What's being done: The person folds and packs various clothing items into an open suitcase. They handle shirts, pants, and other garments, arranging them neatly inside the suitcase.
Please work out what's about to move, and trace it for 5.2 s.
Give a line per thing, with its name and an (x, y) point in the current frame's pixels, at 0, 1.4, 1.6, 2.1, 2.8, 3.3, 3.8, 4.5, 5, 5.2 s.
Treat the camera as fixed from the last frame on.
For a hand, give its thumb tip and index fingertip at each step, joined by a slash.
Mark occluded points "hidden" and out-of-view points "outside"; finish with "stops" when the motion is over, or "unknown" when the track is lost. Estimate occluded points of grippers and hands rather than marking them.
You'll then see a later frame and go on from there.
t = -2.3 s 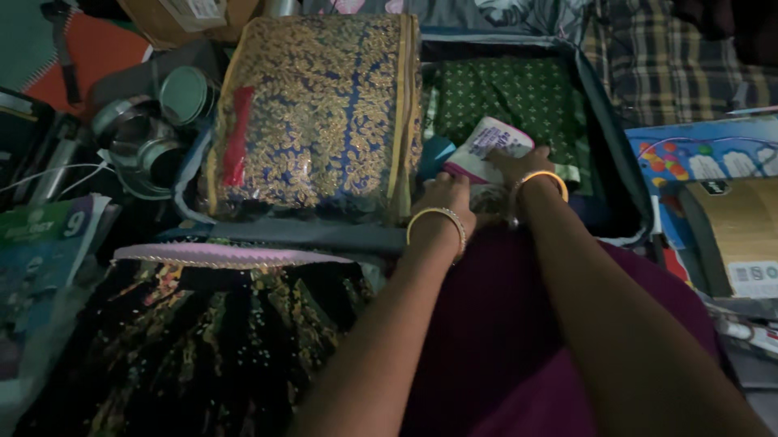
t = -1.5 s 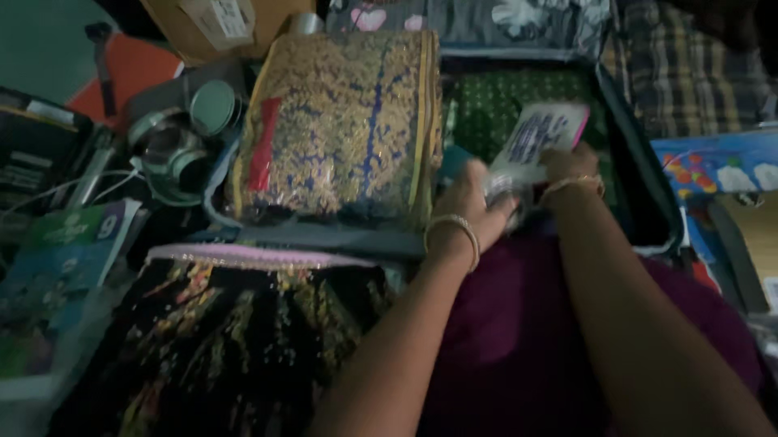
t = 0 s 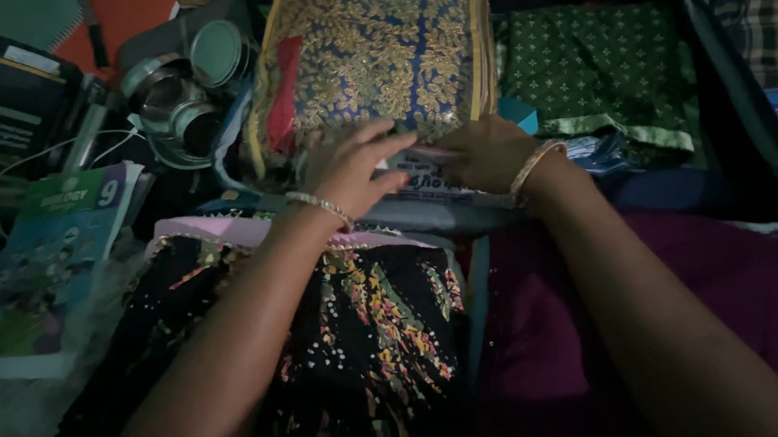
white printed pouch with pink trim: (428, 174) (429, 173) (424, 174) (490, 168) (460, 178) stops
small teal box: (517, 117) (483, 163) (487, 169) (393, 170) (372, 174) (375, 172) (375, 176) (391, 191) stops
clear round plastic container: (319, 158) hidden (339, 170) (318, 170) (296, 172) stops
blue and white striped cloth: (596, 154) (596, 154) (596, 154) (596, 154) (596, 154) (545, 166) (603, 48) (422, 92) stops
white bundle in clear plastic: hidden hidden hidden hidden hidden hidden (554, 194) (554, 194) (568, 164) (579, 109)
left hand: (398, 179)/(410, 133) (386, 166)/(388, 140) (355, 180)/(348, 143) (315, 178)/(314, 130) (388, 175)/(387, 143) (392, 174)/(389, 141) (395, 174)/(387, 142) (408, 167)/(399, 124) (411, 162)/(403, 125) (413, 159)/(404, 122)
right hand: (446, 163)/(435, 148) (485, 155)/(480, 118) (487, 164)/(487, 116) (396, 161)/(406, 129) (517, 135)/(521, 103) (533, 160)/(543, 129) (613, 32)/(668, 1) (533, 137)/(519, 103) (556, 171)/(589, 148) (563, 125)/(595, 89)

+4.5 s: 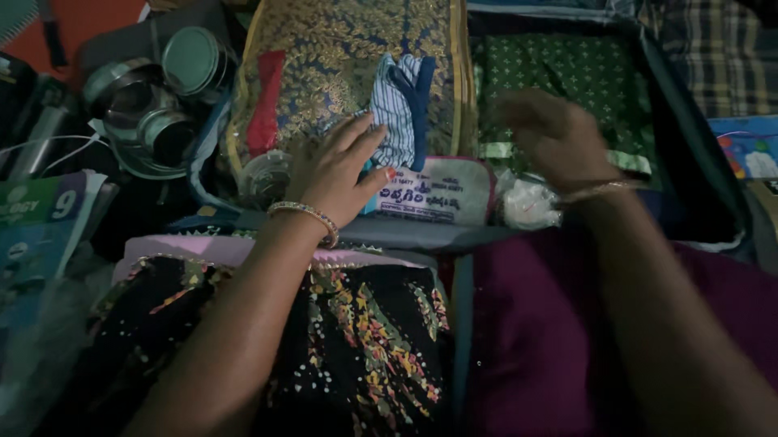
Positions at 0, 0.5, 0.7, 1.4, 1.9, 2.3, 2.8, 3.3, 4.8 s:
white bundle in clear plastic: (529, 203) (543, 173) (554, 121) (422, 191) stops
navy blue case: (671, 208) (671, 208) (671, 208) (671, 208) (615, 203) (544, 196) (539, 200) (532, 196) (532, 196)
folded purple garment: (614, 352) (614, 352) (614, 352) (614, 352) (614, 352) (614, 352) (614, 352) (614, 352) (671, 433)
left hand: (388, 174)/(380, 130) (392, 169)/(383, 131) (394, 166)/(384, 129) (414, 193)/(410, 159) (415, 190)/(418, 148) (416, 191)/(419, 149) (429, 209)/(424, 160) (436, 203)/(433, 141) (514, 367)/(478, 333)
right hand: (511, 146)/(497, 113) (532, 180)/(563, 158) (539, 136)/(568, 102) (448, 192)/(427, 159) (647, 223)/(613, 174) (554, 221)/(546, 171) (537, 210)/(539, 177) (540, 195)/(542, 167) outside

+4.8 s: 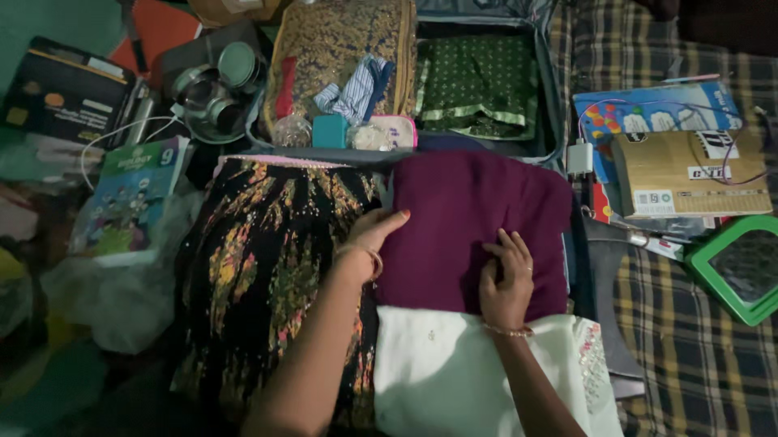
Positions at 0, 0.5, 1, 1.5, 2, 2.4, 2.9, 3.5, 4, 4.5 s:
folded purple garment: (474, 233) (474, 228) (474, 223) (488, 232) (443, 271) (440, 275) (435, 266) (488, 231) (467, 299) (442, 300)
left hand: (407, 215)/(399, 211) (430, 212)/(425, 207) (437, 223)/(430, 205) (469, 219)/(464, 196) (389, 286)/(386, 257) (377, 297)/(378, 266) (381, 262)/(384, 230) (487, 311)/(521, 282) (451, 432)/(480, 398) (462, 433)/(472, 378)
right hand: (491, 264)/(488, 247) (488, 260)/(486, 240) (508, 268)/(509, 254) (499, 272)/(469, 253) (529, 235)/(502, 247) (512, 252)/(489, 254) (512, 277)/(498, 268) (553, 266)/(499, 252) (527, 295)/(519, 300) (463, 286)/(466, 269)

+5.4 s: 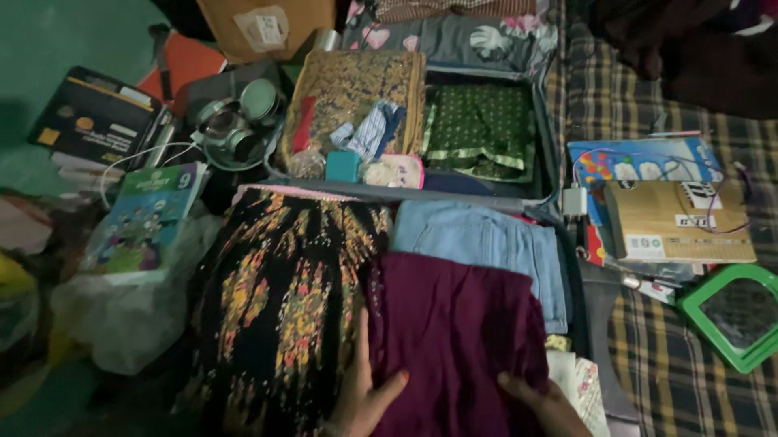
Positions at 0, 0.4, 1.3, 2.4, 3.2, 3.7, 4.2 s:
folded purple garment: (456, 346) (477, 302) (474, 116) (468, 117) (472, 129) stops
folded light blue jeans: (480, 249) (480, 249) (480, 249) (480, 249) (470, 274) (474, 269) (473, 268)
left hand: (406, 378)/(368, 315) (413, 313)/(403, 259) (438, 142)/(438, 112) (445, 165)/(450, 151) (402, 279)/(376, 258) (417, 260)/(396, 252) (427, 274)/(415, 226)
right hand: (506, 380)/(505, 371) (541, 332)/(559, 338) (506, 141)/(526, 118) (480, 161)/(490, 147) (478, 364)/(470, 345) (479, 366)/(471, 345) (487, 371)/(479, 348)

